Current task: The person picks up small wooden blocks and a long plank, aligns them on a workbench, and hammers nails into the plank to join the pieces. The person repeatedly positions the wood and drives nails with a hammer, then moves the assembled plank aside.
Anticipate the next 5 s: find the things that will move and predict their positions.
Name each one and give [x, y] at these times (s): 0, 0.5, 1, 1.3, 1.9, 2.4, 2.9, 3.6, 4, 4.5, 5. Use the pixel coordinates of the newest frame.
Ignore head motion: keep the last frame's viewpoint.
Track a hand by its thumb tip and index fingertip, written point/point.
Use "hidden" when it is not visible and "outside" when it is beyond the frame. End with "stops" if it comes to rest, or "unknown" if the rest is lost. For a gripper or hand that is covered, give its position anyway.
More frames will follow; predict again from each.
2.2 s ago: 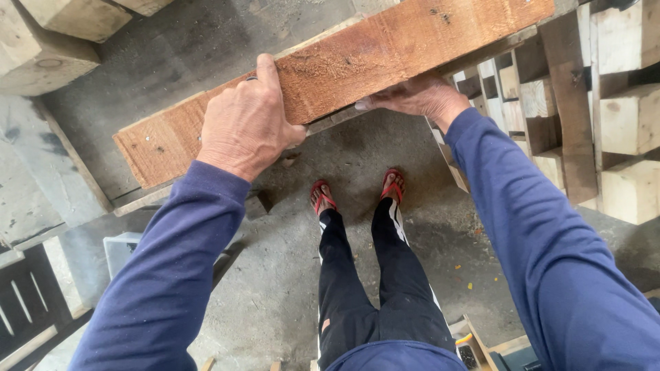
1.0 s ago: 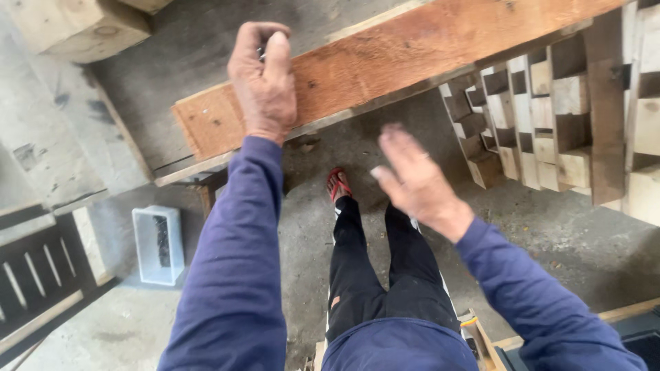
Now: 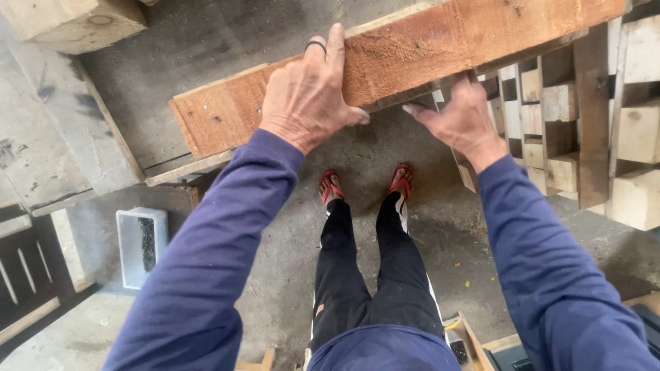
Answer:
claw hammer: hidden hidden hidden hidden hidden hidden outside outside outside [510, 142] [498, 132]
handful of nails: hidden hidden hidden hidden [282, 53] [298, 53] [344, 112] [400, 185] [414, 173] [389, 177] [399, 174]
left hand: [363, 118]/[329, 23] [357, 114]/[327, 39] [355, 115]/[325, 37] [356, 114]/[327, 36] [311, 40]/[288, 11] [314, 43]/[306, 26] [296, 24]/[302, 12] [388, 162]/[396, 146] [405, 145]/[405, 140] [387, 142]/[394, 134] [398, 140]/[395, 138]
right hand: [409, 103]/[434, 65] [385, 113]/[386, 43] [386, 113]/[384, 51] [400, 114]/[423, 52] [391, 166]/[402, 129] [308, 157]/[310, 113] [331, 181]/[329, 149] outside outside [481, 201]/[480, 198] [479, 178]/[478, 179]

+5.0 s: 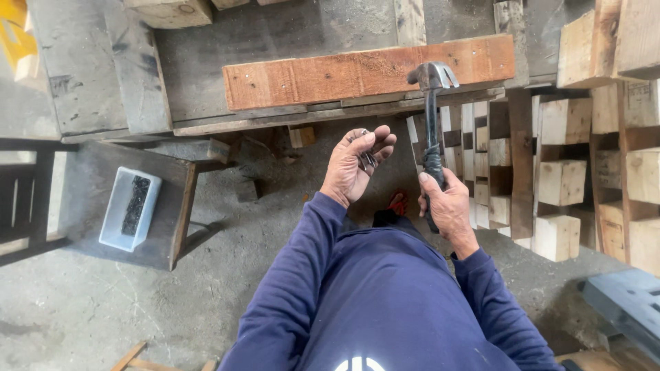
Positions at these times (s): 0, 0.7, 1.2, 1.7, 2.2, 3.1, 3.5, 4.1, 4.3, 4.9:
claw hammer: [431, 134] [437, 129] [434, 132] [435, 128] [433, 116] [454, 148] [444, 144] [471, 115] [624, 88] [656, 114]
handful of nails: [367, 160] [384, 68] [385, 77] [388, 76] [387, 76] [342, 42] hidden hidden hidden hidden
left hand: [369, 135]/[368, 134] [398, 76]/[396, 69] [399, 82]/[399, 73] [399, 79]/[401, 73] [399, 83]/[400, 76] [354, 37]/[352, 32] [351, 36]/[343, 40] [343, 39]/[346, 39] stops
right hand: [422, 175]/[422, 179] [430, 174]/[428, 180] [426, 177]/[424, 184] [428, 175]/[426, 182] [435, 173]/[434, 178] [448, 196]/[442, 203] [438, 194]/[432, 199] [461, 179]/[452, 178] [562, 178]/[527, 158] [594, 159]/[567, 153]

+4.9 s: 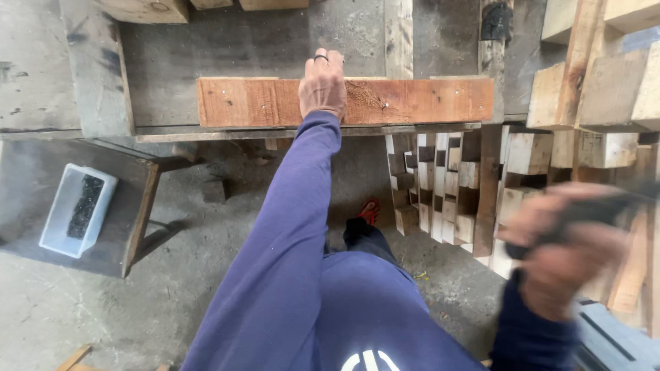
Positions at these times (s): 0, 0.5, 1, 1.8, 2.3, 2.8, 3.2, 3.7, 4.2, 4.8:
claw hammer: [608, 206] [444, 144] [413, 160] [407, 169] [403, 132] [385, 96] [378, 106] [402, 144] [392, 147] [515, 164]
handful of nails: hidden hidden hidden [308, 53] [297, 72] [301, 71] [305, 70] [315, 84] [332, 99] [293, 58]
left hand: [329, 62]/[333, 61] [330, 62]/[332, 57] [331, 59]/[333, 56] [322, 46]/[322, 37] [307, 63]/[309, 70] [310, 62]/[308, 70] [313, 60]/[312, 68] [331, 82]/[330, 76] [343, 101]/[342, 90] [306, 48]/[306, 44]
right hand: [551, 224]/[528, 212] [449, 198]/[439, 200] [414, 190]/[415, 197] [394, 212]/[391, 216] [405, 171]/[403, 179] [392, 127]/[386, 145] [391, 123]/[386, 143] [390, 192]/[393, 196] [386, 196]/[389, 200] [420, 199]/[413, 187]

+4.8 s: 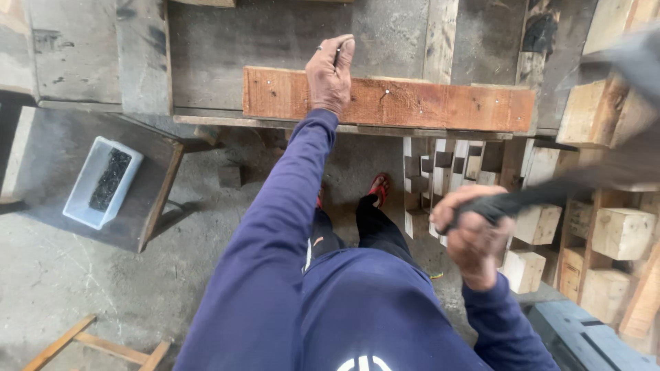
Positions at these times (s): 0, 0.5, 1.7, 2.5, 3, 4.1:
reddish wooden plank with blocks attached: [389, 103] [389, 103] [389, 103] [389, 103] [391, 109] [658, 262]
claw hammer: [567, 185] hidden [577, 219] [494, 33] [486, 50] [486, 50]
handful of nails: [337, 55] [337, 53] [336, 58] [325, 83] hidden hidden
left hand: [352, 45]/[351, 41] [346, 40]/[345, 44] [347, 42]/[345, 47] [336, 60]/[334, 69] [331, 62]/[329, 60] [542, 161]/[533, 161]
right hand: [461, 210]/[452, 197] [659, 292]/[610, 261] [488, 225]/[475, 194] [508, 69]/[526, 62] [391, 99]/[408, 91] [611, 325]/[608, 307]

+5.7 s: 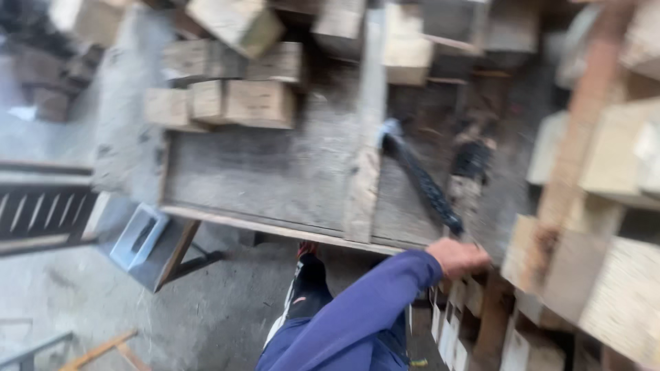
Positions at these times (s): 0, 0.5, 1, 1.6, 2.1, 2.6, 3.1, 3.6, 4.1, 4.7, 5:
pale rectangular wooden block: [168, 108] [168, 108] [187, 112] [236, 198] [237, 207] [231, 199] [210, 187] [210, 188] [214, 192] [202, 190] [196, 193]
small square wooden block: [208, 101] [208, 101] [218, 103] [272, 197] [275, 208] [269, 201] [266, 184] [260, 188] [257, 192] [270, 218] [257, 221]
tan rectangular wooden block: [260, 103] [260, 103] [264, 102] [322, 201] [331, 211] [331, 211] [331, 211] [331, 211] [331, 211] [331, 211] [315, 217]
left hand: [477, 265]/[486, 257] [192, 137]/[180, 137] [167, 100]/[179, 110] [217, 195]/[226, 191] [233, 233]/[215, 176] [223, 220]/[211, 175] [209, 212]/[188, 169] [210, 213]/[191, 169] [210, 216]/[196, 170] [212, 226]/[195, 165] [251, 248]/[251, 185]

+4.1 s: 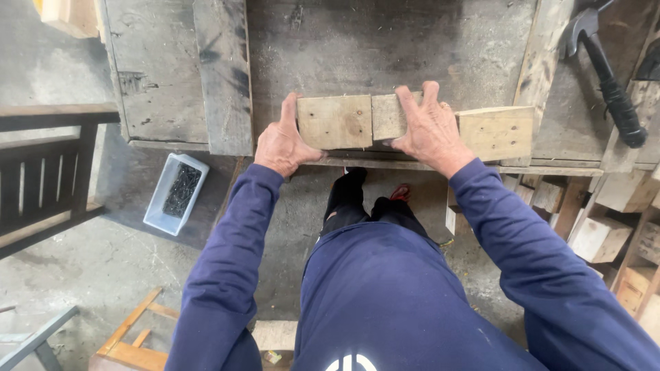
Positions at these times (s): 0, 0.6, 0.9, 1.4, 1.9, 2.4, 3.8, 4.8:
pale rectangular wooden block: [334, 122] [335, 121] [332, 126] [332, 126] [332, 126] [332, 126] [317, 135] hidden
small square wooden block: [392, 116] [406, 148] [417, 153] [419, 152] [489, 151] [494, 152] [491, 148] [462, 165]
tan rectangular wooden block: [496, 134] [496, 134] [475, 140] [549, 153] [591, 160] [602, 166] stops
left hand: [323, 153]/[291, 93] [342, 166]/[310, 86] [398, 186]/[397, 108] [410, 177]/[401, 135] [465, 171]/[472, 127] [439, 174]/[402, 110] [312, 167]/[295, 98] [485, 228]/[478, 234]
right hand: [394, 142]/[401, 91] [416, 180]/[416, 121] [463, 182]/[482, 106] [547, 181]/[589, 129] [596, 174]/[603, 123] [498, 183]/[523, 132] [481, 150]/[525, 118] [627, 301]/[631, 297]

